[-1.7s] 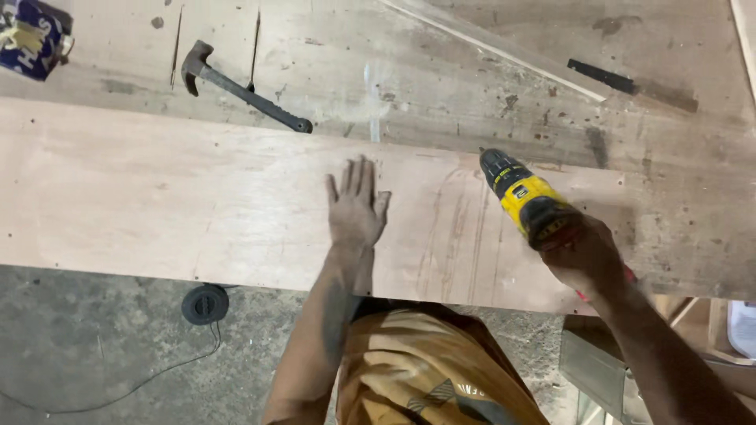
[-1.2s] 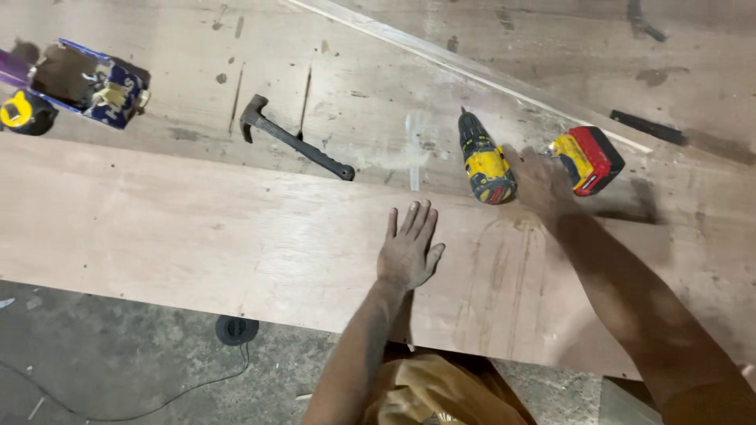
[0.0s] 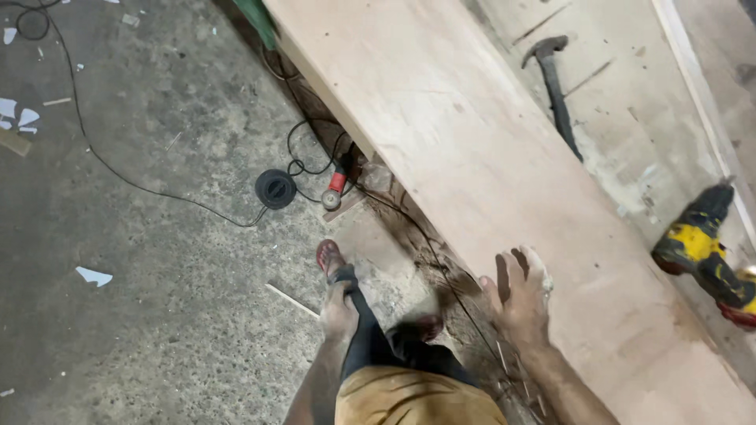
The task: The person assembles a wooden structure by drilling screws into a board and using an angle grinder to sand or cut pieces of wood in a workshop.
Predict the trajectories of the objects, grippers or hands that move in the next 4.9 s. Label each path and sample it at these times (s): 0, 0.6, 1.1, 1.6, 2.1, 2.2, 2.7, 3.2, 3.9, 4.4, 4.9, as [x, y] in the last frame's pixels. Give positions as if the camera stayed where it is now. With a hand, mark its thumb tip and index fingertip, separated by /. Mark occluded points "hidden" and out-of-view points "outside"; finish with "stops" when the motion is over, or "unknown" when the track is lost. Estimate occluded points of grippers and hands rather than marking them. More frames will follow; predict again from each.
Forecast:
red and black angle grinder: [338, 182] [338, 182] [338, 182] [339, 221] [387, 367] [416, 381] [617, 400] [639, 335] [638, 312] [620, 293] [586, 307]
left hand: [351, 294]/[351, 281] [323, 225]/[320, 221] [332, 195]/[333, 186] [354, 240]/[349, 222] [387, 327]/[404, 314] [404, 343]/[437, 315] outside/[545, 394] [566, 329]/[590, 310] [586, 182]/[607, 160] stops
right hand: [484, 279]/[504, 255] [373, 125]/[385, 90] unknown

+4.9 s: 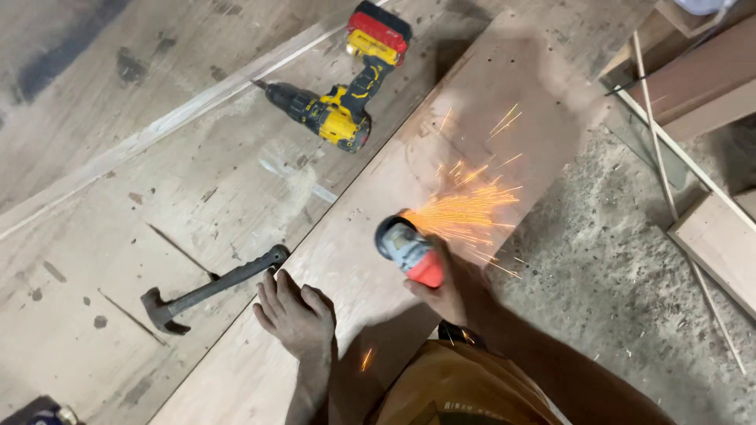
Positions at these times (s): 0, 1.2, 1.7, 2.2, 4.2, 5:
yellow and black cordless drill: [348, 97] [348, 97] [348, 97] [348, 97] [338, 105] outside
red and black angle grinder: [423, 267] [578, 60] [612, 175] [586, 179] [329, 310] [329, 310]
right hand: [404, 280]/[425, 236] [558, 59]/[588, 49] [597, 174]/[619, 153] [569, 186]/[586, 163] [344, 108]/[331, 96] [604, 15]/outside

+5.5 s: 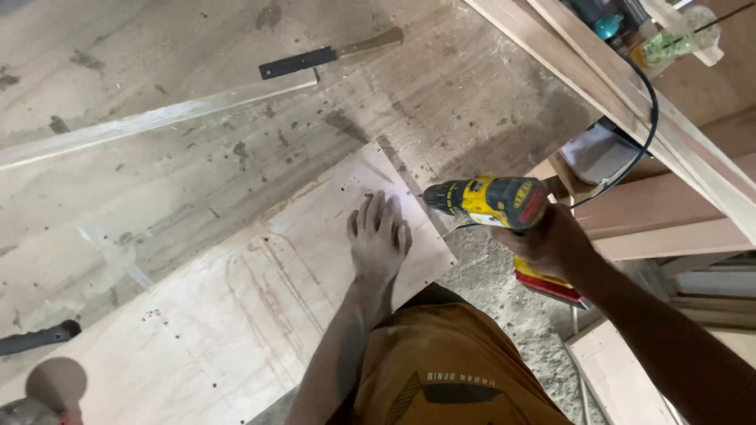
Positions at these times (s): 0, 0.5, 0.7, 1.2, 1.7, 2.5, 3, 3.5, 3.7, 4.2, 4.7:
yellow and black cordless drill: [506, 215] [495, 189] [474, 180] [443, 169] [445, 166] [462, 160] [469, 163] [466, 160] [464, 162] [464, 177] [457, 180]
left hand: [405, 224]/[396, 200] [416, 213]/[399, 187] [414, 213]/[398, 189] [432, 217]/[416, 160] [422, 218]/[411, 177] [396, 196]/[400, 188] [402, 198]/[404, 188] [399, 199]/[405, 191] [398, 197]/[405, 190] [403, 183]/[410, 178] [409, 188]/[407, 179]
right hand: [505, 222]/[513, 209] [476, 207]/[500, 205] [471, 205]/[480, 194] [448, 192]/[461, 187] [459, 190]/[463, 180] [467, 190]/[479, 184] [473, 190]/[481, 189] [476, 187]/[480, 181] [476, 185]/[476, 180] [477, 202]/[477, 195] [471, 209]/[472, 198]

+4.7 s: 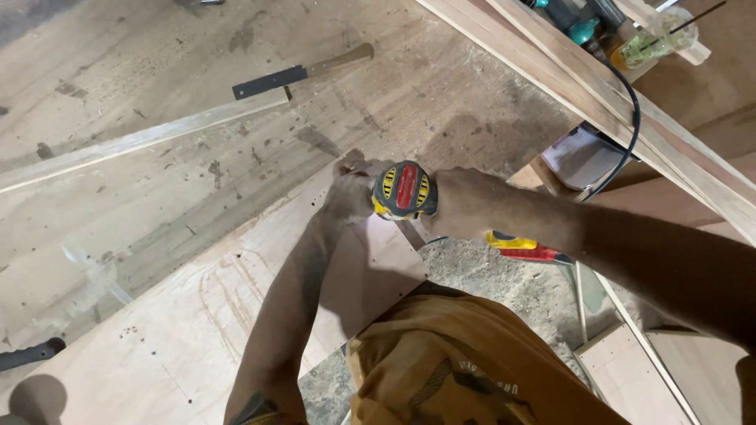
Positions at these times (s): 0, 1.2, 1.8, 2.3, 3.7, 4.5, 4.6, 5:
yellow and black cordless drill: [411, 195] [407, 190] [391, 186] [402, 176] [442, 229] [408, 205] stops
left hand: [382, 202]/[380, 193] [407, 178]/[418, 160] [351, 214]/[349, 226] [362, 215]/[354, 221] [372, 239]/[369, 233] [367, 239]/[369, 240] [371, 236]/[372, 239] [375, 231]/[374, 235]
right hand: [424, 223]/[429, 212] [414, 206]/[424, 202] [424, 208]/[424, 199] [433, 198]/[433, 187] [487, 241]/[470, 232] [439, 205]/[453, 206] [439, 201]/[453, 200] [433, 206]/[452, 200]

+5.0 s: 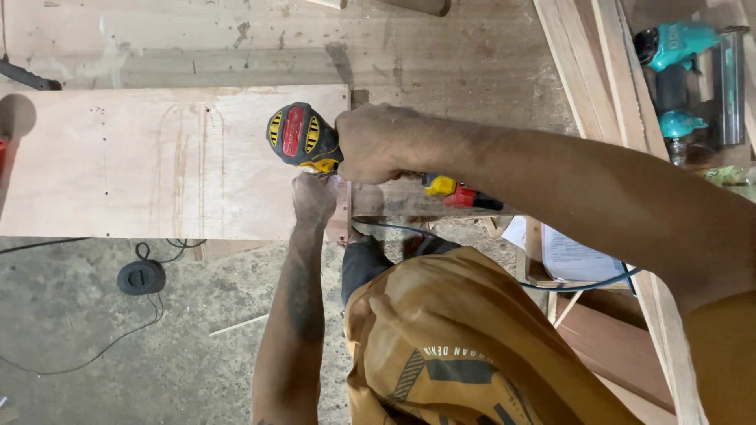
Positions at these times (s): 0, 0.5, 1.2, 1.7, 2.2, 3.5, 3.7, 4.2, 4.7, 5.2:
yellow and black cordless drill: [313, 142] [311, 149] [322, 151] [324, 140] [322, 147] [377, 147] [370, 151] [347, 167] [292, 167] [355, 175]
small dark screw: hidden hidden hidden hidden hidden [304, 174] [278, 168] [283, 176] stops
left hand: [335, 174]/[332, 177] [334, 167]/[329, 174] [316, 123]/[322, 103] [305, 120]/[321, 108] [290, 127]/[309, 111] [316, 175]/[314, 170] [288, 168]/[265, 153] [312, 146]/[315, 100] [283, 175]/[275, 143] [362, 175]/[358, 142]
right hand: [346, 161]/[366, 169] [349, 157]/[361, 161] [363, 157]/[368, 164] [358, 159]/[368, 158] [344, 163]/[354, 160] [367, 182]/[384, 168] [362, 182]/[373, 159] [356, 193]/[365, 171] [331, 176]/[337, 166] [349, 200]/[366, 190]

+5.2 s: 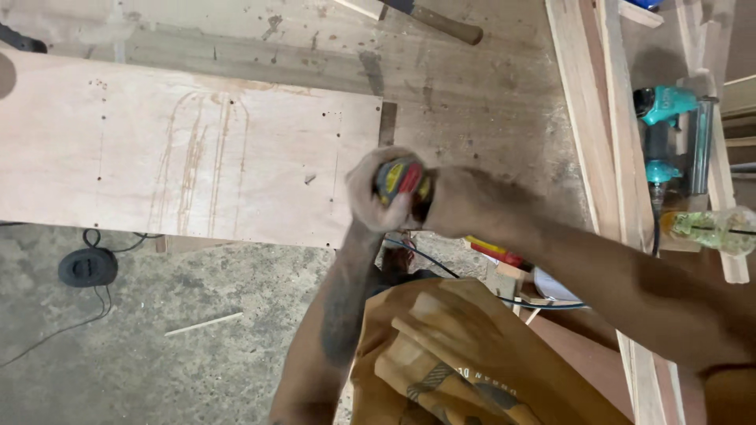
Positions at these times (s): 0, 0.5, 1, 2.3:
yellow and black cordless drill: [408, 189] [346, 114] [391, 208] [484, 273]
left hand: [422, 191]/[415, 157] [311, 99]/[327, 87] [400, 215]/[397, 178] [321, 178]/[311, 178]
right hand: [399, 213]/[410, 204] [378, 143]/[391, 140] [403, 215]/[414, 209] [479, 301]/[482, 262]

